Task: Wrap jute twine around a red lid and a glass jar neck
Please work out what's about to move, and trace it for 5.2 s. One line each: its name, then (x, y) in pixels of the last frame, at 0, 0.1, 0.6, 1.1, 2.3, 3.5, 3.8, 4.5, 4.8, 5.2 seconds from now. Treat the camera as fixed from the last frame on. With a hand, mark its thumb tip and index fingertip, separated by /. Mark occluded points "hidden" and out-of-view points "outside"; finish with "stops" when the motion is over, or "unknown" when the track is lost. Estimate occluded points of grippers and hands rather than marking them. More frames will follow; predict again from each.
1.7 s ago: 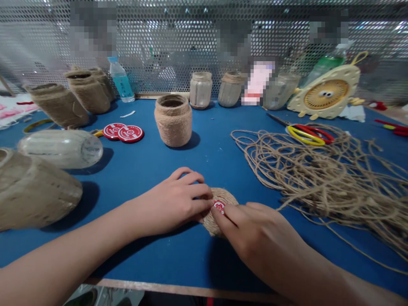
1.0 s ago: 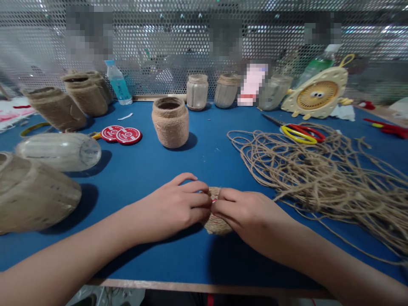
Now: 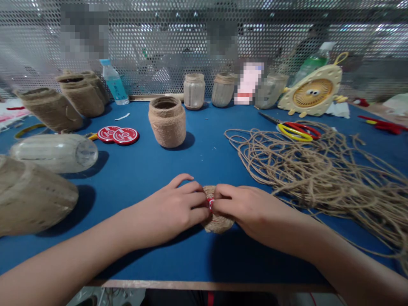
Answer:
jute twine strand: (215, 201) (215, 201) (231, 200) (227, 199) (219, 200) (219, 190) (218, 190) (216, 197) stops
left hand: (203, 217)/(208, 217) (204, 219)/(208, 218) (206, 231)/(214, 223) (207, 236)/(218, 221) (209, 237)/(220, 217) (210, 236)/(221, 221) (211, 235)/(222, 222) (211, 232)/(220, 221) (210, 233)/(220, 222) (211, 236)/(227, 218)
right hand: (230, 207)/(219, 218) (230, 207)/(220, 219) (222, 200)/(240, 204) (230, 195)/(231, 203) (220, 199)/(224, 210) (224, 190)/(218, 197) (223, 190)/(214, 194) (224, 198)/(215, 208) (223, 199)/(214, 208) (223, 196)/(213, 202)

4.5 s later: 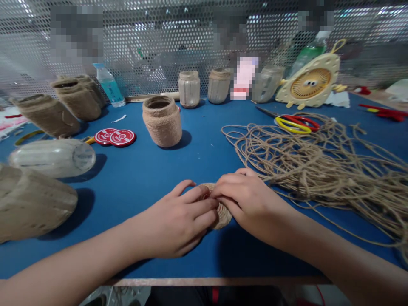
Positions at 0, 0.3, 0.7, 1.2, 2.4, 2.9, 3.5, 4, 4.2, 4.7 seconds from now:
jute twine strand: (212, 194) (212, 193) (211, 191) (214, 193) (211, 191) (218, 196) (218, 201) (216, 200) (219, 201) (221, 201)
left hand: (208, 229)/(216, 217) (207, 230)/(216, 218) (208, 233)/(223, 214) (202, 214)/(206, 209) (200, 215)/(208, 212) (202, 216)/(210, 212) (207, 212)/(214, 207) (206, 213)/(210, 210) (206, 213)/(209, 209) (207, 216)/(211, 212)
right hand: (220, 195)/(211, 204) (219, 195)/(211, 205) (219, 192)/(209, 199) (220, 194)/(211, 203) (217, 198)/(206, 193) (215, 200)/(207, 186) (222, 199)/(220, 210) (217, 198)/(217, 206) (219, 198)/(221, 205) (219, 200)/(225, 208)

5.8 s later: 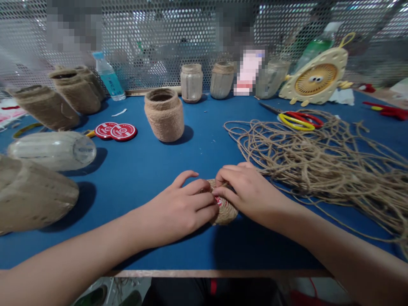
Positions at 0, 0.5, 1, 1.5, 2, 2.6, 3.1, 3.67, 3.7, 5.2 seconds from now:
jute twine strand: (217, 189) (219, 185) (223, 187) (222, 192) (221, 193) (219, 194) (223, 194) (219, 198) (219, 198) (223, 188)
left hand: (211, 212)/(217, 208) (212, 213)/(224, 206) (212, 214)/(225, 206) (210, 212)/(223, 204) (208, 210)/(218, 205) (210, 210)/(219, 205) (211, 213)/(226, 202) (211, 214)/(222, 206) stops
right hand: (214, 187)/(220, 191) (216, 186)/(221, 190) (224, 187)/(228, 193) (222, 190)/(227, 198) (224, 196)/(223, 207) (239, 207)/(225, 213) (229, 191)/(225, 201) (230, 198)/(223, 212) (230, 199)/(223, 213) (229, 186)/(224, 193)

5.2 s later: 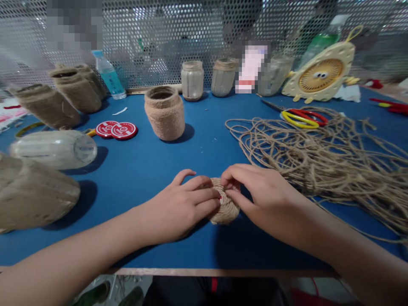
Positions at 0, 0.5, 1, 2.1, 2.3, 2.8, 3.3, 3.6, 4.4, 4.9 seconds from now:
jute twine strand: (224, 187) (222, 190) (221, 191) (220, 189) (219, 188) (222, 192) (226, 203) (226, 202) (218, 187) (217, 187)
right hand: (230, 185)/(225, 192) (226, 188)/(220, 193) (224, 188)/(220, 192) (224, 191)/(220, 198) (223, 191)/(222, 198) (226, 191)/(225, 200) (231, 201)/(225, 209) (227, 199)/(228, 211) (221, 185)/(218, 189) (223, 187)/(214, 192)

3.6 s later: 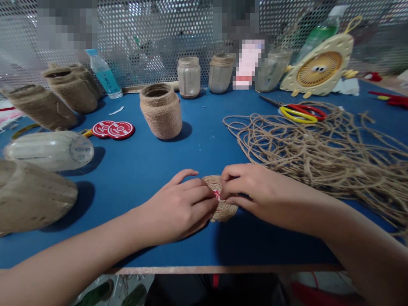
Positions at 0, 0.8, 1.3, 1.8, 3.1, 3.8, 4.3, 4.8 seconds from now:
jute twine strand: (224, 199) (216, 184) (214, 185) (212, 186) (215, 195) (225, 192) (223, 182) (221, 190)
left hand: (213, 212)/(221, 203) (211, 212)/(219, 208) (210, 213)/(220, 205) (205, 213)/(217, 209) (201, 204)/(213, 200) (206, 208)/(218, 201) stops
right hand: (225, 196)/(226, 208) (219, 183)/(216, 186) (221, 184)/(211, 190) (222, 187)/(209, 189) (222, 194)/(220, 204) (223, 190)/(230, 198) (223, 182)/(226, 190) (221, 189)/(225, 200)

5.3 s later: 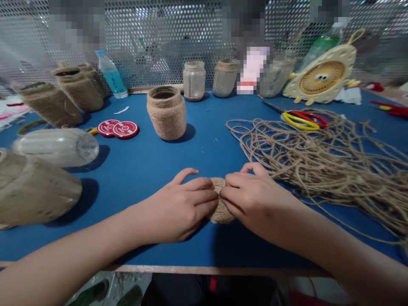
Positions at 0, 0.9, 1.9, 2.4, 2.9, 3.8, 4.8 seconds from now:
red lid covered in coiled twine: (221, 200) (222, 201) (224, 202) (224, 211) (228, 223) (222, 216) (223, 213)
jute twine strand: (221, 194) (222, 188) (228, 182) (296, 183) (284, 208) (228, 200) (227, 196)
left hand: (209, 213)/(219, 206) (206, 212)/(223, 207) (211, 218)/(222, 212) (211, 223)/(219, 223) (210, 234)/(220, 231) (207, 238)/(216, 233) (219, 202)/(222, 196)
right hand: (229, 195)/(231, 210) (224, 189)/(226, 198) (226, 182)/(231, 189) (385, 161)/(381, 179) (299, 235)/(283, 214) (229, 206)/(226, 208) (235, 212)/(228, 215)

